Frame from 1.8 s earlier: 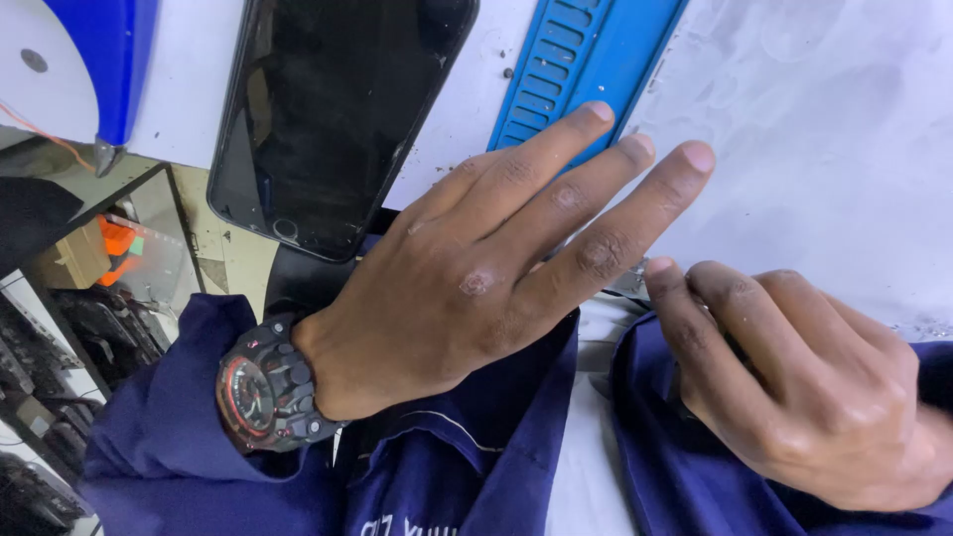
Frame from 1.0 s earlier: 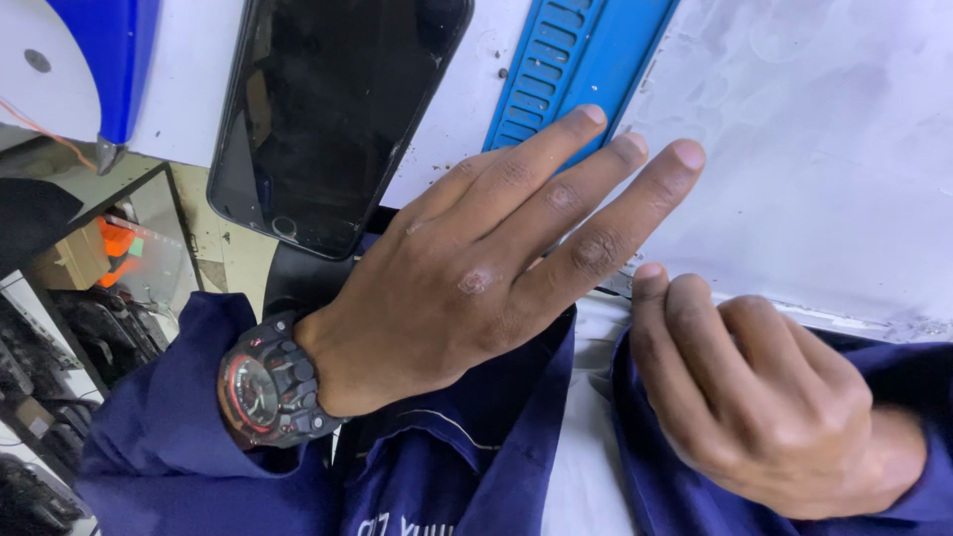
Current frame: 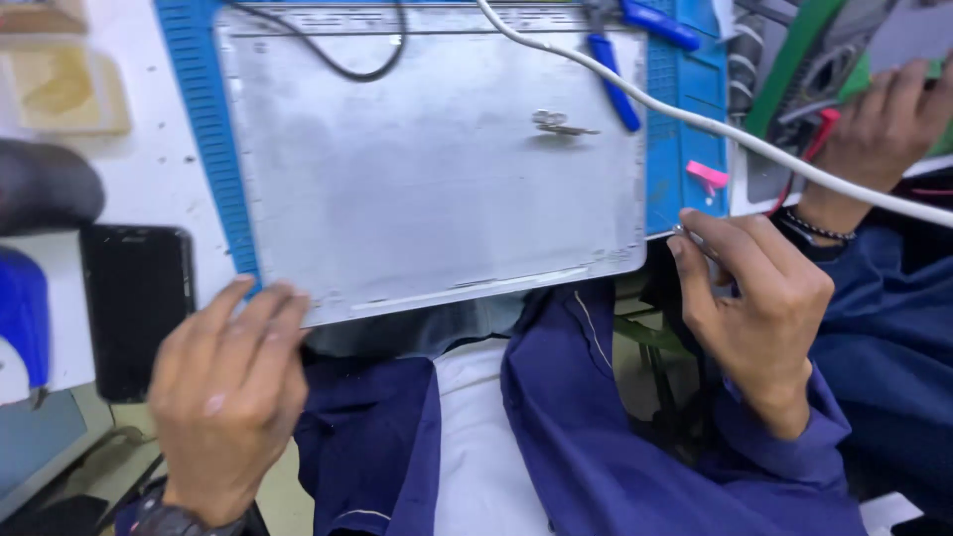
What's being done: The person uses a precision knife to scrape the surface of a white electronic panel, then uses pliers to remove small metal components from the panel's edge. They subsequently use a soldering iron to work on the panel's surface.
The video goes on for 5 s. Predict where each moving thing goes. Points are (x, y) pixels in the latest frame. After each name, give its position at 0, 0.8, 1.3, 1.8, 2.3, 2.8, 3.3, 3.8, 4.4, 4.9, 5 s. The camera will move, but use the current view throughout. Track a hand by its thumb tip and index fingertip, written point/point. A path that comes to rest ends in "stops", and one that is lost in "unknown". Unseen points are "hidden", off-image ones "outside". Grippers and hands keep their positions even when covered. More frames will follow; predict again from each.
silver precision knife: (700, 246) (680, 178) (665, 181) (685, 180) (761, 335) (675, 315) (677, 277) (693, 258) (689, 254) (686, 264) (683, 264)
white laptop panel: (439, 161) (433, 164) (433, 164) (421, 154) (403, 154) (404, 222) stops
left hand: (286, 321)/(304, 298) (529, 390)/(537, 363) (679, 349)/(660, 302) (587, 291)/(599, 294) (567, 248)/(588, 232) (566, 238)/(573, 206) (588, 258)/(568, 201) (554, 234)/(563, 201) (557, 240)/(562, 200) (554, 235)/(558, 199) (551, 231)/(559, 199)
right hand: (684, 227)/(684, 219) (680, 199)/(666, 167) (894, 87)/(919, 37) (673, 202)/(662, 168) (734, 339)/(733, 306) (625, 287)/(632, 269) (619, 267)/(625, 257) (630, 256)/(625, 256) (624, 256)/(619, 258) (619, 264)/(620, 261) (619, 263)/(619, 262)

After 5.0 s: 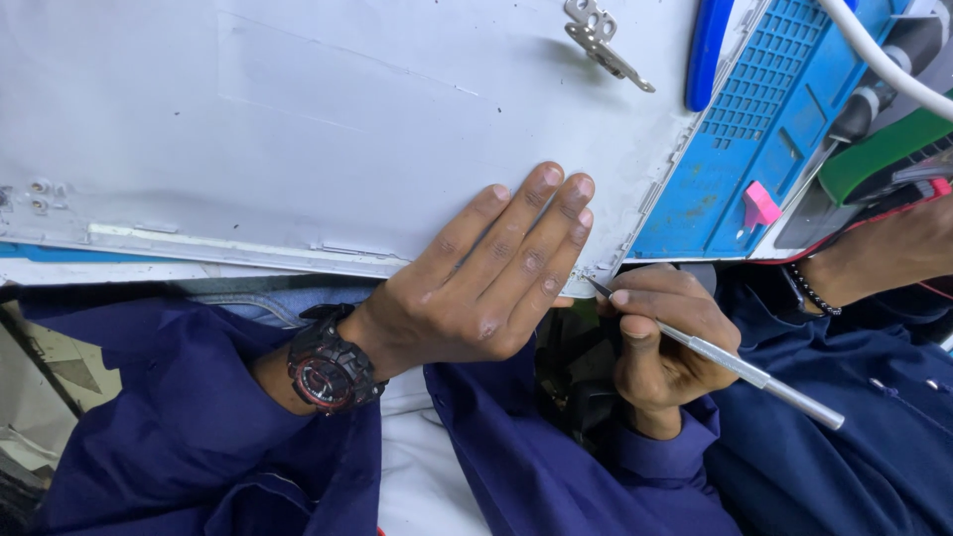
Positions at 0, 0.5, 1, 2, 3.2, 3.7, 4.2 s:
silver precision knife: (718, 354) (726, 346) (738, 393) (701, 389) (706, 411) (698, 396) (704, 395)
left hand: (567, 257)/(594, 204) (562, 258)/(590, 208) (562, 263)/(594, 211) (570, 256)/(600, 204) (602, 302)/(598, 213) stops
right hand: (633, 318)/(624, 302) (619, 299)/(614, 294) (657, 349)/(658, 321) (619, 341)/(624, 309) (630, 360)/(632, 321) (617, 350)/(620, 312) (629, 357)/(625, 315)

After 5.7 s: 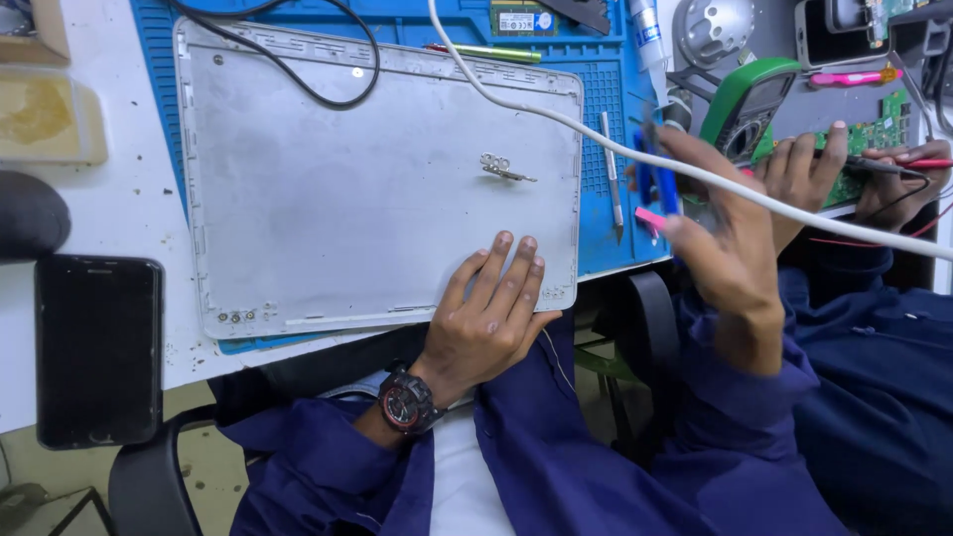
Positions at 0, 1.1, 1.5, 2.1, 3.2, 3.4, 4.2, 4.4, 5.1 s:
blue-handled cutting pliers: (655, 167) (597, 302) (589, 300) (585, 315) (588, 312) (596, 317) (625, 287) stops
left hand: (565, 306)/(540, 261) (560, 304)/(536, 261) (554, 299)/(531, 262) (548, 303)/(531, 262) (542, 289)/(547, 282) (537, 289)/(550, 278) (581, 275)/(578, 281) (582, 275)/(580, 280) (588, 272)/(583, 275)
right hand: (651, 215)/(662, 131) (599, 304)/(601, 271) (598, 298)/(597, 266) (588, 323)/(603, 282) (604, 307)/(612, 283) (600, 319)/(618, 283) (614, 284)/(626, 253) (614, 280)/(625, 250) (607, 279)/(625, 249)

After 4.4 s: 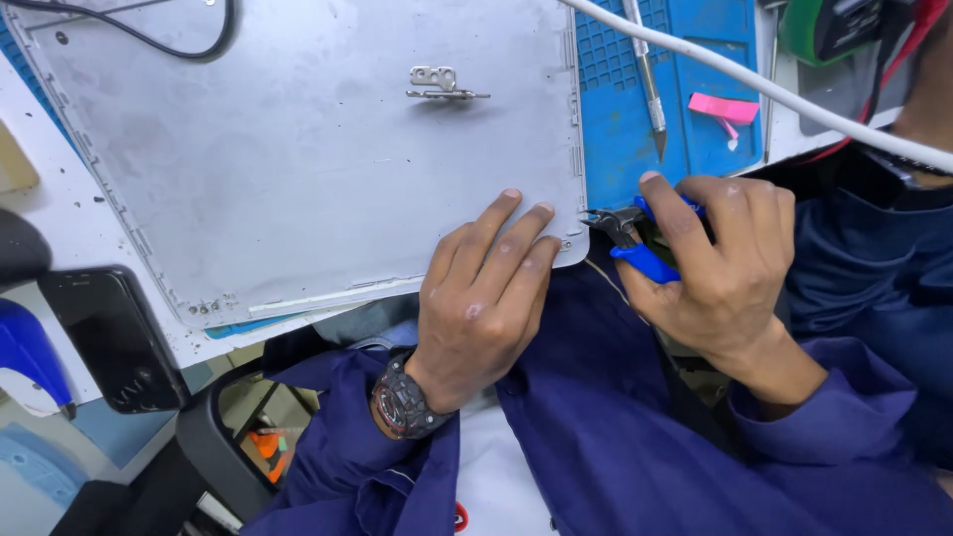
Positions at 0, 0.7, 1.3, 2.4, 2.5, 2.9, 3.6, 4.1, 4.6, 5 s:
blue-handled cutting pliers: (640, 237) (642, 233) (639, 231) (623, 258) (601, 313) (576, 313) (576, 320) (578, 320) (574, 317) (574, 312)
tiny metal screw insert: hidden hidden (496, 284) (498, 297) (498, 299) (498, 311) (509, 318) stops
left hand: (546, 243)/(551, 246) (561, 235)/(562, 235) (499, 287)/(469, 272) (498, 295)/(482, 286) (503, 300)/(486, 294) (503, 319)/(467, 297) (510, 325)/(447, 309) (512, 321)/(450, 311) (506, 319)/(444, 320) (505, 329)/(441, 313)
right hand: (632, 226)/(648, 181) (617, 228)/(652, 178) (624, 225)/(647, 175) (608, 245)/(629, 197) (586, 301)/(598, 242) (559, 305)/(571, 256) (573, 300)/(575, 264) (577, 294)/(573, 266) (557, 314)/(564, 259) (559, 323)/(562, 256)

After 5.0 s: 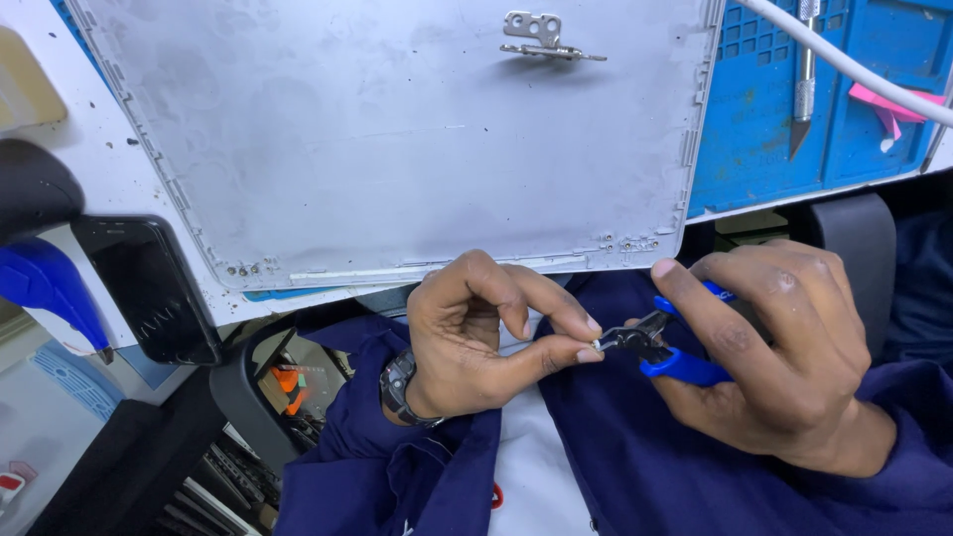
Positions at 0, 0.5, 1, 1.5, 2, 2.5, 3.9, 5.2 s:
blue-handled cutting pliers: (670, 338) (670, 326) (670, 330) (666, 321) (664, 318) (664, 318) (655, 321) (665, 328)
tiny metal screw insert: (597, 344) (595, 328) (593, 326) (591, 319) (589, 313) (586, 311) (584, 311) hidden
left hand: (590, 353)/(516, 325) (592, 340)/(523, 319) (590, 330)/(530, 324) (586, 321)/(533, 329) (581, 313)/(531, 326) (577, 311)/(517, 316) (575, 309)/(512, 323) (599, 298)/(595, 312)
right hand: (651, 349)/(662, 268) (653, 324)/(660, 257) (655, 332)/(654, 261) (656, 307)/(660, 251) (648, 312)/(662, 244) (651, 312)/(661, 246) (641, 306)/(637, 264) (636, 326)/(630, 293)

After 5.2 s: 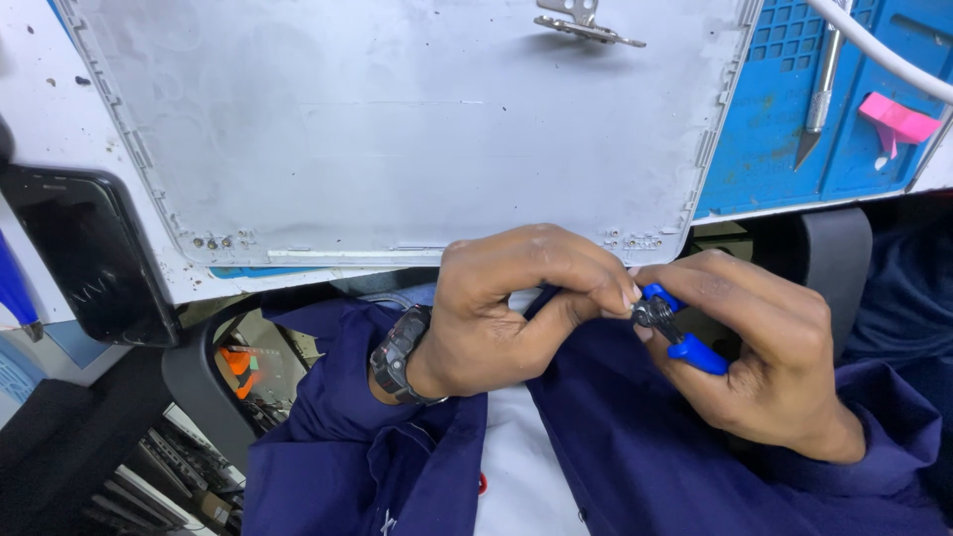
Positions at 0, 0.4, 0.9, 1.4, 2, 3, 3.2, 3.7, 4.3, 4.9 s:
left hand: (624, 291)/(621, 305) (619, 291)/(631, 285) (614, 300)/(594, 284) (616, 298)/(598, 288) (607, 297)/(576, 281) (605, 294)/(611, 288) (604, 295)/(611, 293) (605, 296)/(570, 298) (602, 295)/(567, 307) (596, 294)/(568, 307)
right hand: (644, 321)/(640, 288) (660, 299)/(664, 258) (663, 297)/(680, 255) (665, 293)/(677, 251) (652, 291)/(665, 256) (662, 296)/(672, 254) (665, 290)/(676, 249) (661, 291)/(674, 247) (662, 295)/(676, 248) (669, 297)/(677, 248)

